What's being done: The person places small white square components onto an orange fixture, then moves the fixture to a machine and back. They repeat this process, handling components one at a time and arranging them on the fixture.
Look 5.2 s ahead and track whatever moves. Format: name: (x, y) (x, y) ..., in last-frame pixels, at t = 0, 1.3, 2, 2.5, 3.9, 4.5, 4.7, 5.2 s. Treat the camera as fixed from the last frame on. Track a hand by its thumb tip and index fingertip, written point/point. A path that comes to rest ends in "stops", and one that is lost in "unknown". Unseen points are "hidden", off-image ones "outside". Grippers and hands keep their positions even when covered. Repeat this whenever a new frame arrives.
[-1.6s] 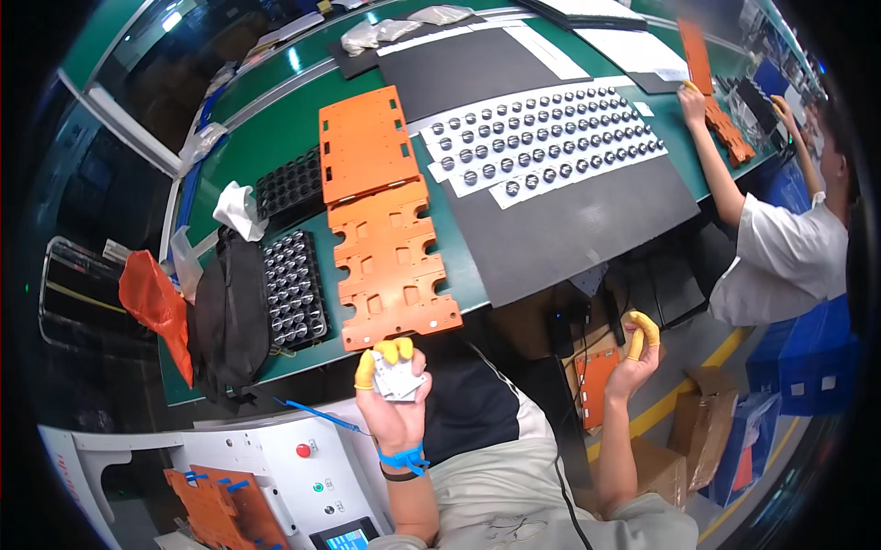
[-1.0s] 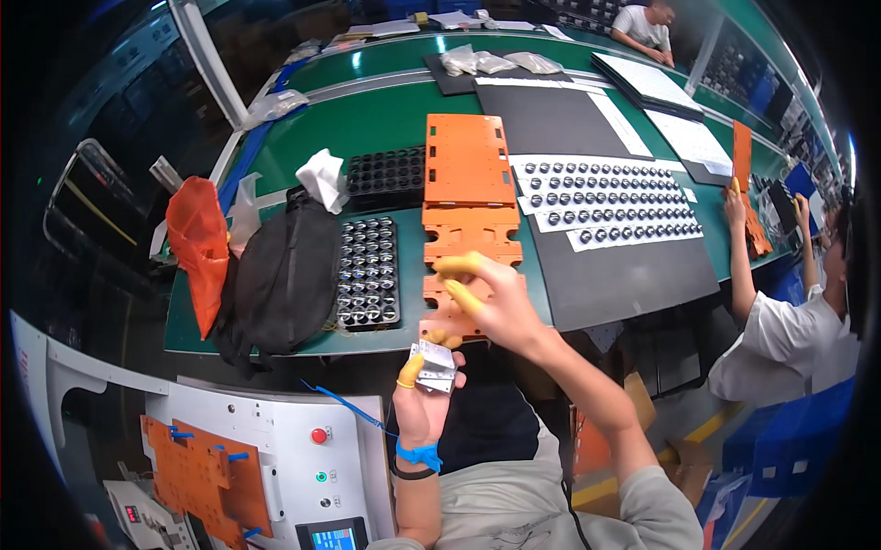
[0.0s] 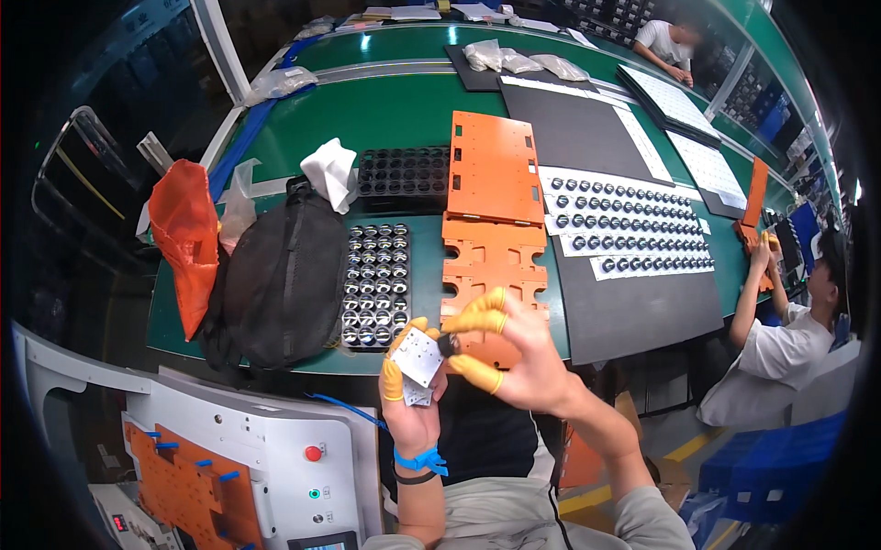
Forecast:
stack of white square plates: (417, 390) (435, 382) (443, 402) (479, 393) (413, 391) (388, 404) (395, 402) (413, 405)
white square plate: (417, 356) (459, 354) (458, 377) (552, 248) (535, 258) stops
white square plate: hidden hidden hidden hidden hidden (383, 375) (390, 373) (411, 371)
small round black lens: (447, 345) (463, 344) (464, 368) hidden hidden hidden hidden hidden
left hand: (378, 359)/(411, 322) (478, 370)/(442, 331) (410, 367)/(455, 341) (466, 362)/(508, 350) (393, 381)/(421, 354) (362, 382)/(381, 352) (371, 379)/(386, 350) (389, 384)/(399, 348)
right hand: (459, 362)/(452, 326) (482, 356)/(474, 335) (480, 398)/(466, 358) (556, 246)/(564, 252) (430, 281)/(446, 276) (406, 293)/(425, 278) (403, 293)/(422, 279) (433, 369)/(428, 341)

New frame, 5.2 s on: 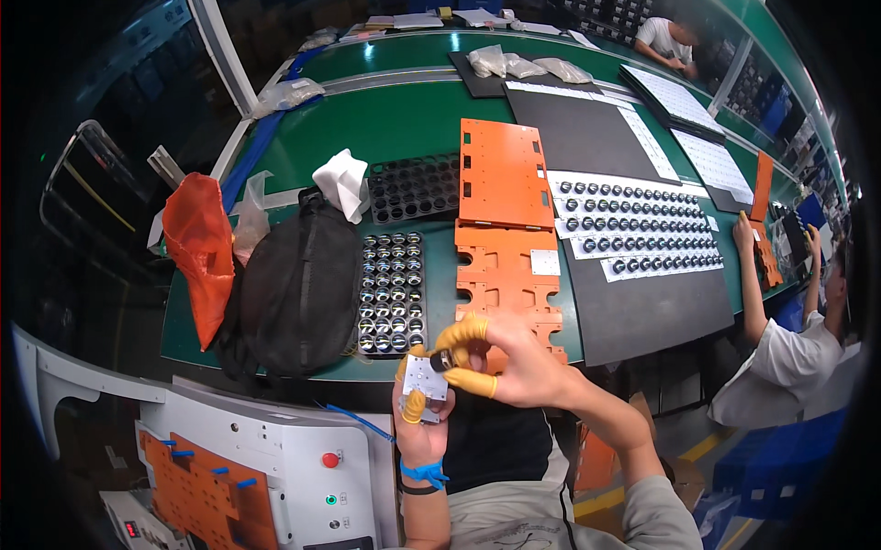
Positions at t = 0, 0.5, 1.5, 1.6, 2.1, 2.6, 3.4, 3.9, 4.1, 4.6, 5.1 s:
stack of white square plates: (428, 410) (423, 403) (443, 406) (443, 406) (442, 407) (460, 405) (444, 389) (409, 387) (403, 390) (414, 411) (425, 409)
white square plate: (425, 377) (440, 384) (463, 383) (463, 383) (466, 385) (475, 384) (545, 301) stops
small round black lens: (442, 360) (450, 379) (468, 381) (466, 383) (469, 383) (481, 377) hidden hidden hidden hidden hidden
left hand: (404, 390)/(413, 355) (462, 400)/(421, 359) (492, 394)/(455, 366) (491, 394)/(454, 365) (489, 397)/(455, 367) (501, 388)/(473, 358) (475, 367)/(451, 344) (410, 388)/(395, 362) (403, 393)/(394, 357) (395, 384)/(422, 359) (400, 379)/(425, 347)
right hand: (448, 373)/(442, 346) (460, 390)/(445, 367) (497, 393)/(506, 385) (499, 397)/(508, 388) (499, 396)/(507, 386) (488, 390)/(507, 378) (551, 299)/(568, 323) (554, 298)/(577, 308) (503, 306)/(523, 306) (417, 283)/(435, 273) (440, 373)/(432, 350)

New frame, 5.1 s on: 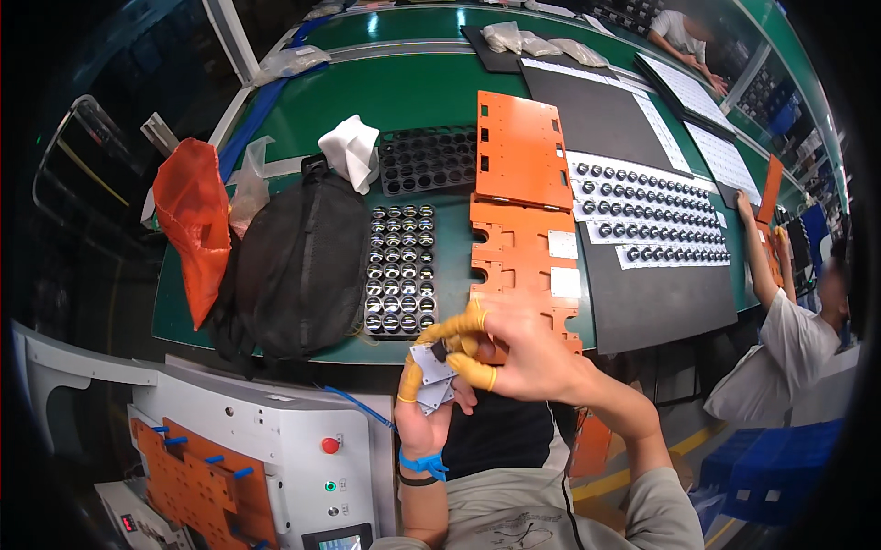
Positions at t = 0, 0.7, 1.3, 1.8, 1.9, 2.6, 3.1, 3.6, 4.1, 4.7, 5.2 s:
stack of white square plates: (434, 396) (458, 398) (466, 393) (472, 402) (484, 406) (459, 376) (438, 371) (442, 379) (475, 386) (465, 381) (401, 396)
white square plate: (431, 363) (462, 366) (470, 364) (479, 373) (490, 374) (574, 327) (571, 327) (560, 328) (555, 324) (568, 321) (569, 320)
small round black lens: (443, 351) (470, 362) (478, 359) (485, 366) (497, 368) hidden hidden hidden hidden hidden hidden
left hand: (408, 364)/(433, 329) (444, 370)/(461, 335) (458, 366)/(466, 334) (436, 369)/(483, 353) (446, 369)/(495, 348) (435, 351)/(462, 317) (416, 347)/(446, 319) (418, 351)/(446, 355) (475, 353)/(486, 360) (463, 372)/(470, 353) (409, 388)/(405, 340)
right hand: (454, 360)/(446, 334) (491, 370)/(476, 347) (498, 371)/(487, 346) (496, 386)/(484, 350) (500, 378)/(494, 344) (576, 324)/(582, 340) (570, 324)/(582, 347) (564, 326)/(579, 345) (553, 317)/(579, 337) (575, 322)/(595, 333) (439, 252)/(450, 236)

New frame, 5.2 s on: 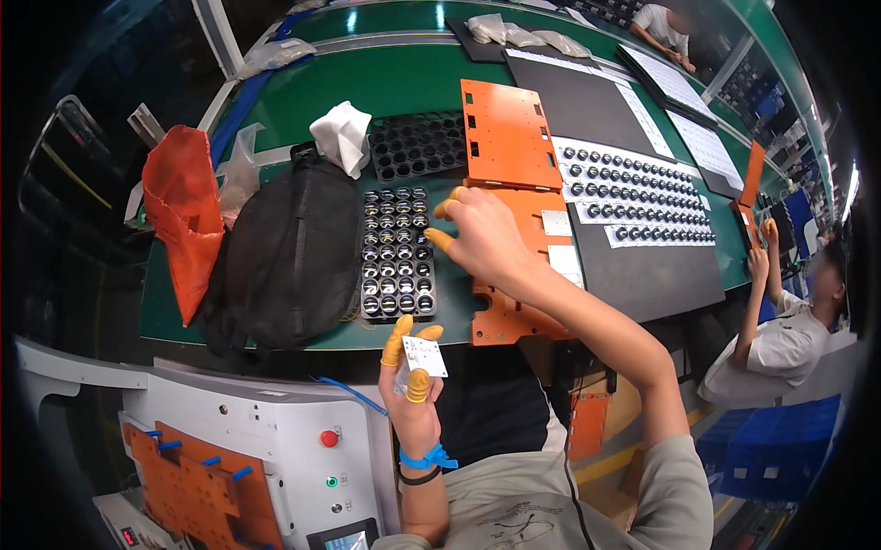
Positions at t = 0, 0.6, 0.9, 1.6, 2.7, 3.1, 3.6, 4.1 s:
stack of white square plates: (405, 378) (409, 376) (427, 382) (457, 381) (465, 354) (472, 349) hidden hidden
white square plate: (425, 356) (439, 349) (457, 350) (492, 346) (510, 325) (535, 316) (478, 296) (486, 302)
small round black lens: hidden (437, 250) (467, 347) (485, 338) (497, 317) (519, 315) hidden hidden
left hand: (415, 368)/(404, 322) (432, 375)/(412, 322) (479, 381)/(421, 324) (511, 364)/(470, 327) (510, 343)/(466, 306) (511, 326)/(488, 302) (454, 295)/(442, 297) (465, 304)/(449, 311)
right hand: (434, 234)/(445, 219) (436, 267)/(444, 242) (482, 362)/(466, 331) (489, 346)/(491, 335) (513, 351)/(515, 307) (520, 333)/(529, 305) (509, 321)/(515, 284) (516, 321)/(520, 282)

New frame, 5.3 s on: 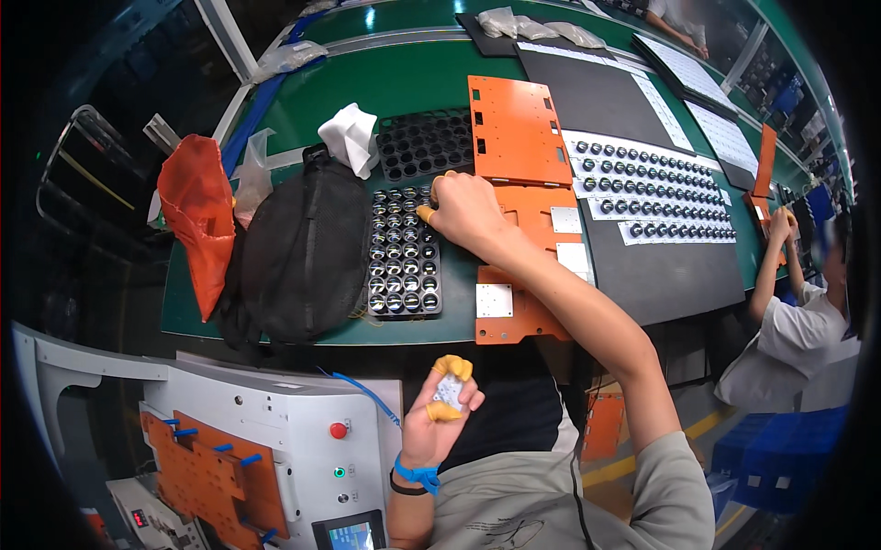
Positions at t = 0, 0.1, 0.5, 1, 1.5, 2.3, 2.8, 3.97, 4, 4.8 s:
stack of white square plates: (447, 393) (463, 397) (476, 381) (459, 390) (477, 399) (473, 392) (466, 390) hidden hidden hidden
white square plate: hidden hidden hidden (474, 366) (486, 377) (485, 370) (480, 366) (473, 265) (474, 264) (482, 259)
small round black lens: hidden hidden (448, 234) (489, 358) (490, 365) (486, 360) (484, 358) hidden hidden hidden
left hand: (452, 412)/(458, 359) (460, 409)/(476, 363) (485, 391)/(490, 347) (473, 377)/(477, 330) (514, 400)/(474, 331) (508, 391)/(474, 326) (495, 384)/(473, 327) (468, 268)/(453, 265) (468, 263)/(452, 262) (476, 259)/(459, 265)
right hand: (424, 212)/(443, 202) (425, 210)/(443, 201) (449, 248)/(463, 230) (504, 371)/(495, 345) (501, 384)/(496, 355) (501, 377)/(499, 351) (505, 386)/(499, 358) (513, 342)/(516, 312) (512, 343)/(516, 314) (511, 350)/(528, 337)

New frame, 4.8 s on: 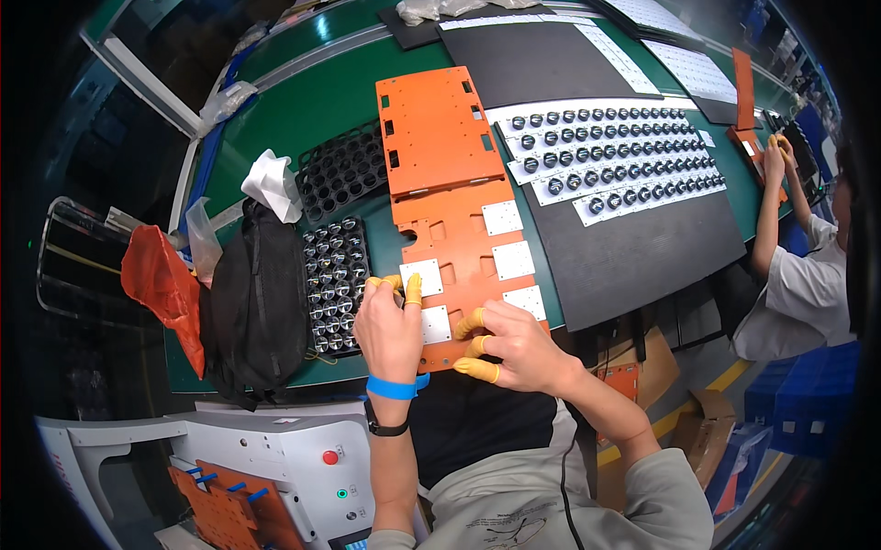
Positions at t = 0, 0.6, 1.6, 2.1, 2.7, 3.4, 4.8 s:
left hand: (412, 280)/(400, 288) (413, 284)/(401, 288) (411, 286)/(400, 286) (410, 289)/(399, 290) (405, 288)/(396, 292) (409, 285)/(400, 286) (379, 403)/(368, 361)
right hand: (458, 372)/(479, 353) (458, 368)/(470, 351) outside outside outside outside (379, 261)/(380, 250)

